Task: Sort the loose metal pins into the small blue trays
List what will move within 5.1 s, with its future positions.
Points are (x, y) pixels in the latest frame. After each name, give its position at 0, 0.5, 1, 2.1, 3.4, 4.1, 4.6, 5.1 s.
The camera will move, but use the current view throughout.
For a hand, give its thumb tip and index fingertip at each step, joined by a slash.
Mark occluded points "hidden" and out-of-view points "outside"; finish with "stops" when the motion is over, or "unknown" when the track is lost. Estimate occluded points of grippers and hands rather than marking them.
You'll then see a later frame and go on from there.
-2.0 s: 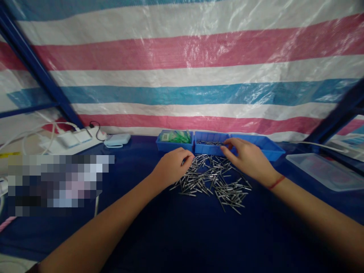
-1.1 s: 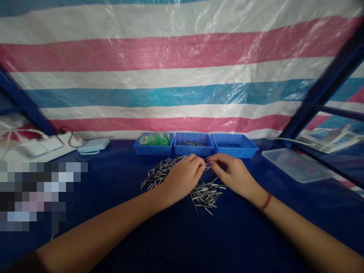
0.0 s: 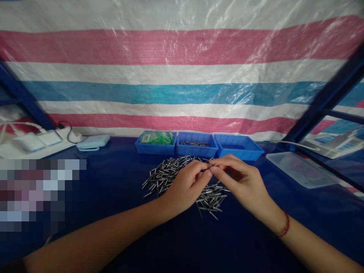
metal pin: (208, 168) (210, 165) (211, 155) hidden hidden hidden hidden hidden
metal pin: hidden hidden hidden hidden (208, 166) (210, 164) (210, 165) (217, 136)
left hand: (211, 172)/(213, 175) (207, 169)/(209, 165) (204, 165)/(202, 155) (201, 174)/(200, 173) (207, 170)/(208, 168) (208, 168)/(211, 166) (208, 167)/(209, 167) (202, 147)/(201, 139)
right hand: (213, 170)/(209, 165) (213, 169)/(211, 166) (214, 158)/(212, 161) (220, 160)/(216, 161) (212, 168)/(208, 166) (212, 168)/(213, 166) (212, 170)/(208, 170) (219, 140)/(215, 142)

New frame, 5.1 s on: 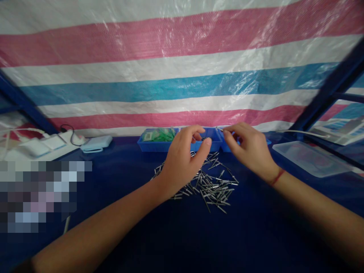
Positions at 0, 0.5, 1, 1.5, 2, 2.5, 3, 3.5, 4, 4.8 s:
pile of metal pins: (199, 180) (199, 180) (199, 180) (199, 180) (199, 179) (196, 178) (194, 175) (191, 177) (189, 177) (193, 169)
left hand: (206, 142)/(204, 134) (171, 148)/(175, 143) (160, 168)/(168, 164) (176, 180)/(180, 169) (181, 194)/(178, 165) (182, 201)/(179, 164) (180, 205)/(175, 159) (162, 222)/(170, 161) (176, 204)/(176, 158) (193, 181)/(190, 157)
right hand: (224, 134)/(220, 136) (216, 154)/(211, 156) (209, 170)/(204, 171) (210, 170)/(206, 170) (223, 195)/(210, 166) (218, 192)/(210, 186) (212, 178)/(207, 167) (209, 200)/(202, 160) (199, 201)/(195, 162) (202, 170)/(198, 168)

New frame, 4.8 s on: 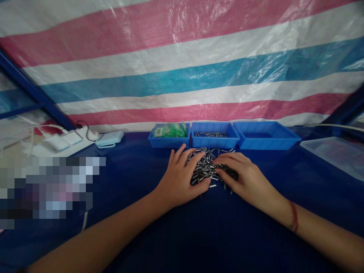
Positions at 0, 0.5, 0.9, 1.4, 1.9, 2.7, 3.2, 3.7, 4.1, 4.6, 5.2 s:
metal pin: hidden (212, 150) (210, 173) (207, 175) (201, 168) hidden hidden hidden hidden hidden hidden
metal pin: hidden (211, 195) (211, 195) (211, 195) (211, 195) (211, 195) (211, 195) (214, 192) (208, 174) stops
left hand: (208, 179)/(205, 154) (201, 170)/(201, 154) (209, 180)/(211, 180) (209, 179)/(210, 181) (202, 172)/(203, 171) (197, 172)/(200, 169) (204, 196)/(200, 186) (214, 194)/(212, 192) (205, 176)/(209, 173) (204, 178)/(205, 171) (208, 180)/(207, 172)
right hand: (219, 169)/(214, 165) (214, 155)/(213, 156) (213, 173)/(211, 173) (212, 177)/(208, 176) (211, 171)/(207, 170) (260, 131)/(258, 130) (224, 164)/(217, 160) (225, 162)/(219, 156) (227, 160)/(221, 155) (210, 174)/(204, 171) (212, 176)/(209, 176)

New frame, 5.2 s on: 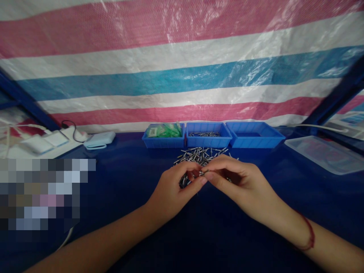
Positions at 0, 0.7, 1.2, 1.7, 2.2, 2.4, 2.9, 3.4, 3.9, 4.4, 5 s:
metal pin: (203, 174) (203, 159) hidden hidden hidden hidden hidden hidden hidden hidden hidden
metal pin: hidden hidden hidden hidden (195, 175) (193, 165) (200, 172) (202, 173) (198, 171) (227, 133) hidden
left hand: (203, 179)/(202, 171) (196, 173)/(193, 162) (186, 180)/(190, 181) (193, 184)/(196, 182) (194, 177)/(193, 176) (191, 169)/(194, 160) (196, 171)/(200, 171) (201, 176)/(204, 175) (196, 174)/(197, 172) (198, 177)/(201, 168) (194, 180)/(198, 177)
right hand: (207, 174)/(204, 175) (216, 161)/(213, 165) (243, 135)/(244, 131) (219, 157)/(216, 154) (215, 164)/(210, 161) (213, 167)/(207, 165) (204, 173)/(204, 171) (205, 174)/(202, 173) (204, 173)/(202, 172) (236, 138)/(233, 141) (235, 142)/(234, 139)

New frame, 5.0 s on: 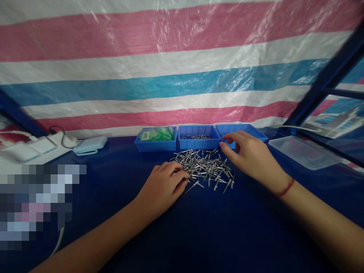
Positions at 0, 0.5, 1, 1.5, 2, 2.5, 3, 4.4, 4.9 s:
metal pin: hidden hidden hidden (190, 180) (192, 175) (193, 171) (192, 171) hidden hidden
metal pin: hidden hidden hidden hidden hidden hidden hidden (193, 187) (191, 178)
left hand: (185, 182)/(190, 178) (185, 179)/(187, 175) (185, 178)/(187, 178) (187, 176)/(190, 177) (188, 174)/(194, 179) (188, 174)/(195, 179) (190, 178)/(192, 178) (191, 190)/(189, 188) (186, 178)/(188, 181)
right hand: (222, 144)/(222, 140) (207, 162)/(204, 161) (205, 166)/(200, 166) (189, 179)/(190, 189) (191, 178)/(197, 184) (196, 173)/(195, 176) (197, 174)/(195, 175) (228, 137)/(227, 132) (197, 178)/(192, 179)

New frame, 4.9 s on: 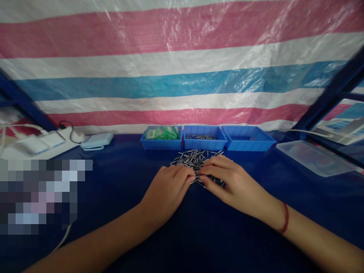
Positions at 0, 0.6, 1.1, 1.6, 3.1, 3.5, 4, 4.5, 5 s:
metal pin: (196, 178) (197, 175) (196, 175) (199, 168) hidden hidden hidden hidden hidden
metal pin: hidden hidden hidden hidden (191, 183) (188, 179) (190, 177) (195, 168) (198, 172)
left hand: (192, 178)/(193, 180) (193, 173)/(195, 173) (192, 174)/(196, 173) (191, 172)/(194, 173) (188, 177)/(188, 175) (189, 181)/(188, 182) (186, 178)/(187, 182) (189, 170)/(191, 176) (198, 180)/(199, 181)
right hand: (204, 179)/(198, 179) (199, 179)/(194, 183) (199, 178)/(195, 182) (205, 171)/(200, 168) (218, 154)/(215, 154) (210, 164)/(207, 165) (208, 166)/(204, 168) (200, 170)/(198, 170) (201, 173)/(197, 175)

